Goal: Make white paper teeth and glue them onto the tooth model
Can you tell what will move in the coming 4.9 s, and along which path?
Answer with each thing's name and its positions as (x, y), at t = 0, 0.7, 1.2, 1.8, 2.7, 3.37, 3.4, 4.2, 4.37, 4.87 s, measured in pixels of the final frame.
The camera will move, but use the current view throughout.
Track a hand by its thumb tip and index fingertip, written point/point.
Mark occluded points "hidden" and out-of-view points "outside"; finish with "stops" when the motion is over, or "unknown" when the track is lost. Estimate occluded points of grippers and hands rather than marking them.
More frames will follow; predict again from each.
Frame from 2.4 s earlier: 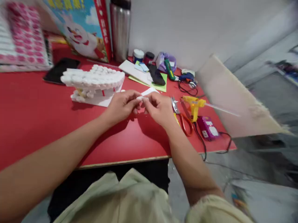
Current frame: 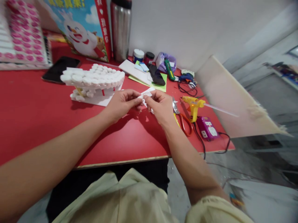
yellow hot glue gun: (194, 105) (194, 105) (194, 105) (194, 105) (194, 105) (194, 105) (194, 105) (193, 105) (193, 104) (170, 109)
right hand: (143, 95)/(145, 99) (142, 97)/(143, 102) (142, 99)/(142, 102) (142, 97)/(143, 101) (147, 97)/(146, 101) (199, 118)/(199, 121) (199, 118)/(200, 122) unknown

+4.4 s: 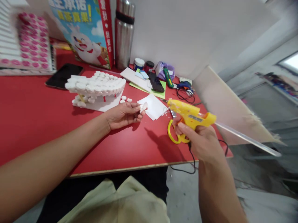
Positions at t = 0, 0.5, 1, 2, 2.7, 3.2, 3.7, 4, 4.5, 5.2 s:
yellow hot glue gun: (191, 116) (170, 119) (169, 119) (177, 117) (172, 118) (169, 120) (171, 119) (175, 118) (172, 122) (175, 121)
left hand: (143, 109)/(143, 110) (144, 110)/(143, 112) (144, 110)/(143, 111) (143, 110)/(143, 111) (144, 112)/(142, 113) (143, 111)/(141, 113) (143, 111)/(142, 114) (144, 111)/(142, 113) (149, 111)/(147, 110) (150, 112)/(147, 111)
right hand: (179, 122)/(176, 125) (162, 123)/(160, 126) (163, 124)/(160, 123) (170, 122)/(168, 124) (165, 124)/(171, 135) (162, 126)/(158, 122) (162, 124)/(159, 125) (167, 124)/(171, 135) (166, 127)/(163, 128) (167, 126)/(163, 123)

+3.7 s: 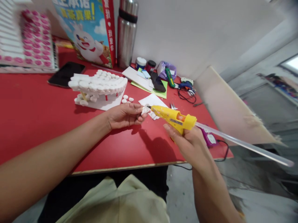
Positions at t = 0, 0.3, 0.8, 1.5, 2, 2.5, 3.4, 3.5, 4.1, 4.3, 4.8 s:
yellow hot glue gun: (175, 119) (180, 118) (176, 121) (178, 121) (173, 122) (175, 124) (174, 123) (173, 123) (176, 122) (178, 122) (195, 114)
left hand: (145, 111)/(144, 114) (146, 110)/(144, 112) (151, 111)/(148, 110) (152, 112)/(148, 111) (152, 112)/(149, 111) (153, 114)/(149, 111) (151, 112)/(148, 111) (152, 113)/(149, 111) (152, 114)/(149, 111) (152, 114)/(149, 111) (150, 111)/(149, 109)
right hand: (164, 124)/(161, 125) (169, 123)/(173, 135) (168, 127)/(164, 128) (169, 126)/(165, 122) (166, 127)/(163, 126) (168, 128)/(164, 128) (166, 128)/(163, 129) (165, 128)/(162, 126) (168, 127)/(167, 132) (169, 126)/(170, 135) (184, 116)/(185, 124)

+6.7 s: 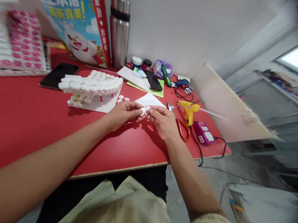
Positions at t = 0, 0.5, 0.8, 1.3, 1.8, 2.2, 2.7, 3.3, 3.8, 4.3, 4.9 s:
small white paper tooth: (144, 111) (143, 110) (143, 109) (143, 109) (142, 110) (143, 111) (142, 110) (138, 104) (144, 110) (141, 107) (138, 104)
left hand: (147, 112)/(145, 111) (147, 110)/(144, 111) (147, 109)/(143, 111) (148, 109)/(141, 112) (147, 111)/(140, 111) (147, 112)/(140, 113) (148, 110)/(139, 111) (143, 104)/(138, 105) (146, 111)/(145, 106) (146, 110)/(144, 106) (142, 102)/(141, 103)
right hand: (149, 110)/(148, 107) (148, 110)/(147, 108) (147, 111)/(144, 109) (148, 113)/(142, 109) (148, 115)/(140, 109) (147, 117)/(139, 108) (150, 117)/(141, 104) (151, 114)/(147, 108) (154, 104)/(150, 107) (139, 105)/(143, 110) (136, 111)/(141, 107)

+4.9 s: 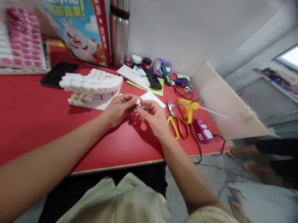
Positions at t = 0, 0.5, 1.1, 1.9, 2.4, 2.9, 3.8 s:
small white paper tooth: (138, 102) (138, 102) (138, 102) (139, 104) (141, 108) (146, 114) (144, 113)
left hand: (142, 99)/(141, 101) (142, 98)/(141, 102) (142, 98)/(142, 101) (142, 100)/(143, 104) (143, 105)/(146, 105) (149, 113)/(148, 112) (148, 111)/(145, 115)
right hand: (136, 108)/(141, 105) (139, 106)/(141, 106) (141, 106)/(139, 102) (162, 111)/(159, 109) (177, 123)/(180, 120) (159, 121)/(157, 116) (149, 112)/(148, 116)

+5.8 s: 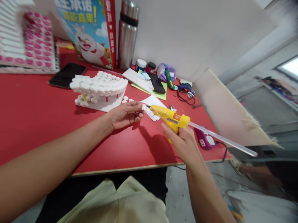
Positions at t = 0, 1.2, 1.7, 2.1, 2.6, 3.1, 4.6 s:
yellow hot glue gun: (170, 118) (170, 119) (202, 112) (191, 108) stops
right hand: (162, 124)/(166, 135) (162, 126)/(165, 135) (193, 114)/(193, 118) (184, 108)/(187, 114) (194, 118)/(191, 109) (146, 113)/(142, 101) (144, 119)/(143, 101)

